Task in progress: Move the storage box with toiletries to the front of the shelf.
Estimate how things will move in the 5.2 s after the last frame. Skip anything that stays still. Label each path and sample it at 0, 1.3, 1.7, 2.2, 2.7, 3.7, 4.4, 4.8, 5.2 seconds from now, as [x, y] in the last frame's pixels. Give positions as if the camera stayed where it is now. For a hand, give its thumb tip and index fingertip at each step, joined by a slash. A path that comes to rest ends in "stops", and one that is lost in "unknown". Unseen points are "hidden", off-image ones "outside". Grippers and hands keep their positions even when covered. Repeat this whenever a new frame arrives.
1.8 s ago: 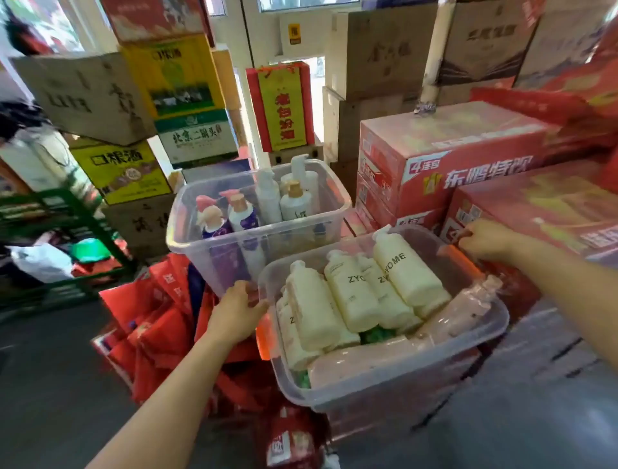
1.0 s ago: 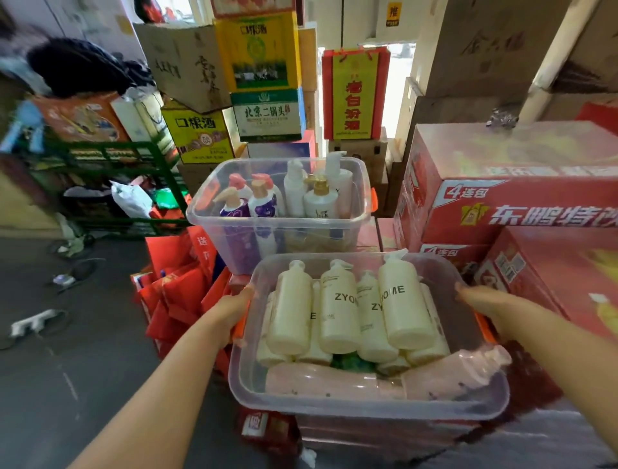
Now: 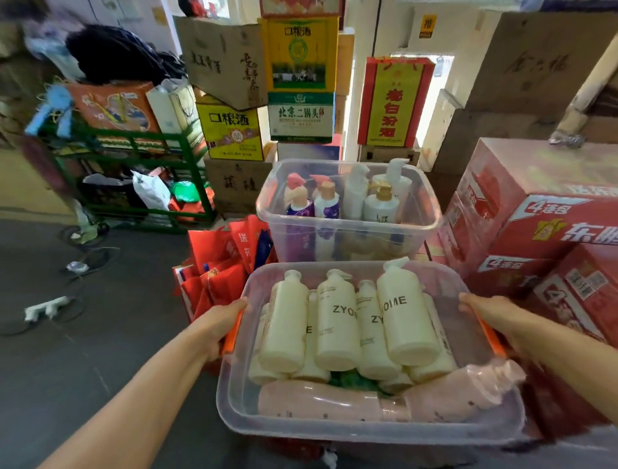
clear storage box of ZYOME bottles: [365, 353] [27, 320] outside outside outside outside outside outside outside
white ZYOME pump bottle: [406, 314] [24, 272] outside outside outside outside outside outside outside
white ZYOME pump bottle: [337, 322] outside outside outside outside outside outside outside outside
left hand: [253, 296]/[253, 310] outside outside outside outside outside outside outside outside
right hand: [460, 298]/[464, 316] [66, 238]/[87, 247] outside outside outside outside outside outside outside

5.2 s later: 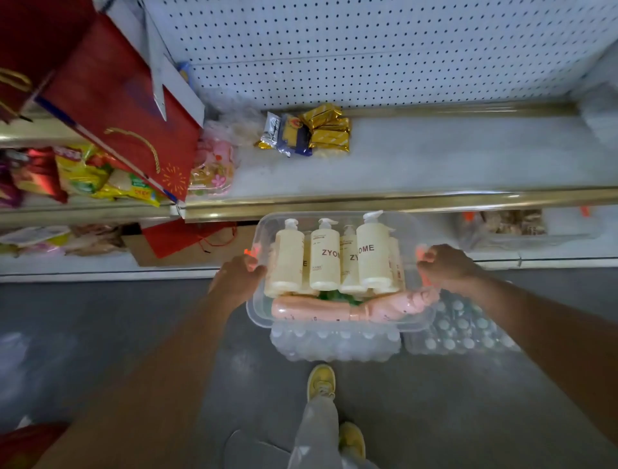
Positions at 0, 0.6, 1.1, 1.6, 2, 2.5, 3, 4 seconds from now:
clear storage box of ZYOME bottles: [340, 273] [334, 258] stops
left hand: [262, 265]/[259, 266] [123, 295]/[114, 262] unknown
right hand: [423, 264]/[428, 273] [345, 215]/[336, 188] unknown

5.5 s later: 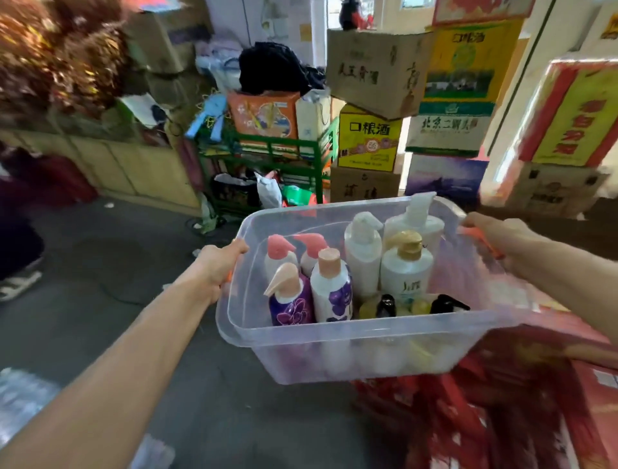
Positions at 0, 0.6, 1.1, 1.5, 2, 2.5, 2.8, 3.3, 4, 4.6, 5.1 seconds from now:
clear storage box of assorted pump bottles: [365, 288] [227, 274] [138, 247] [57, 262] outside outside outside outside outside outside outside
left hand: [248, 246]/[248, 262] [103, 266]/[109, 278] [23, 263]/[21, 269] outside outside outside outside outside outside outside outside
right hand: [461, 221]/[467, 231] [258, 202]/[270, 212] [148, 177]/[166, 186] [48, 195]/[74, 203] outside outside outside outside outside outside outside

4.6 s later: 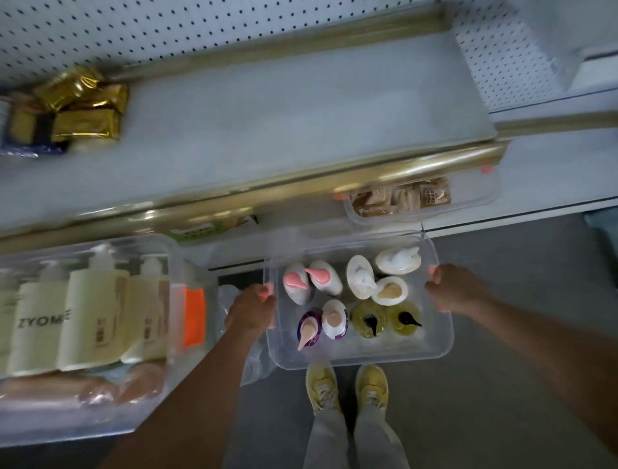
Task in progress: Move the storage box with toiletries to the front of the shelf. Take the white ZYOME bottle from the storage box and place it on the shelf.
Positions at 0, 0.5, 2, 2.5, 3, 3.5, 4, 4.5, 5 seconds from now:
white ZYOME pump bottle: [94, 314] [94, 314] [94, 314] [92, 310] [90, 314] outside outside hidden hidden
left hand: [270, 294]/[267, 293] [225, 270]/[227, 256] outside [46, 262]/[73, 273] [54, 255]/[58, 269] outside unknown
right hand: [427, 281]/[431, 281] [393, 248]/[386, 236] outside/[16, 331] [37, 346]/[125, 308] [34, 370]/[107, 318] outside outside unknown

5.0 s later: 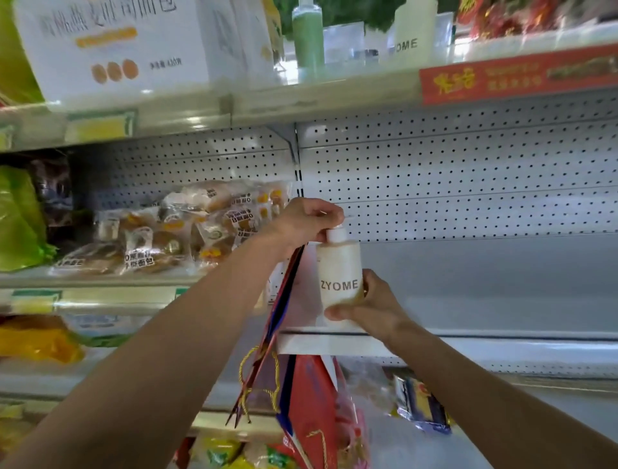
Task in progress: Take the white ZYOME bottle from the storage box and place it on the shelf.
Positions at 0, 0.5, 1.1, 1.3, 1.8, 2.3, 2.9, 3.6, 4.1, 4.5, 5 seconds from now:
white ZYOME pump bottle: [340, 276] [330, 257] [324, 241] [325, 241] stops
left hand: [341, 218]/[344, 215] [332, 200]/[336, 207] [332, 185]/[330, 199] [333, 190]/[329, 199] [336, 205]/[334, 195] [433, 317]/[427, 301] outside outside outside outside outside
right hand: [327, 316]/[344, 280] [318, 290]/[336, 264] [316, 270]/[329, 251] [316, 271]/[327, 254] [369, 269]/[371, 253] [513, 347]/[503, 318] outside outside outside outside outside

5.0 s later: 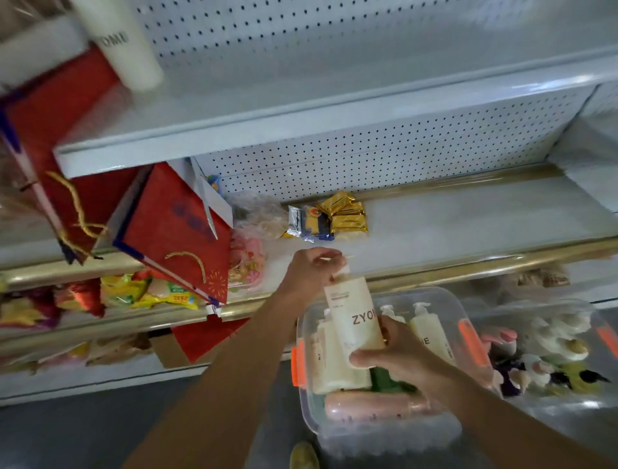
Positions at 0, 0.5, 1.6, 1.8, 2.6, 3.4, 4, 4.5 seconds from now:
white ZYOME pump bottle: [354, 315] [293, 250] [97, 53] [100, 54] [102, 55] [103, 60] [103, 60] hidden
left hand: [345, 261]/[344, 257] [269, 175]/[270, 170] outside outside outside [197, 103]/[201, 91] [320, 323]/[324, 324] [324, 329]/[329, 352]
right hand: [349, 368]/[358, 331] [290, 307]/[304, 265] [97, 115]/[124, 74] [100, 112]/[130, 75] [98, 103]/[132, 70] [269, 126]/[266, 109] [364, 314]/[364, 304] [339, 361]/[350, 353]

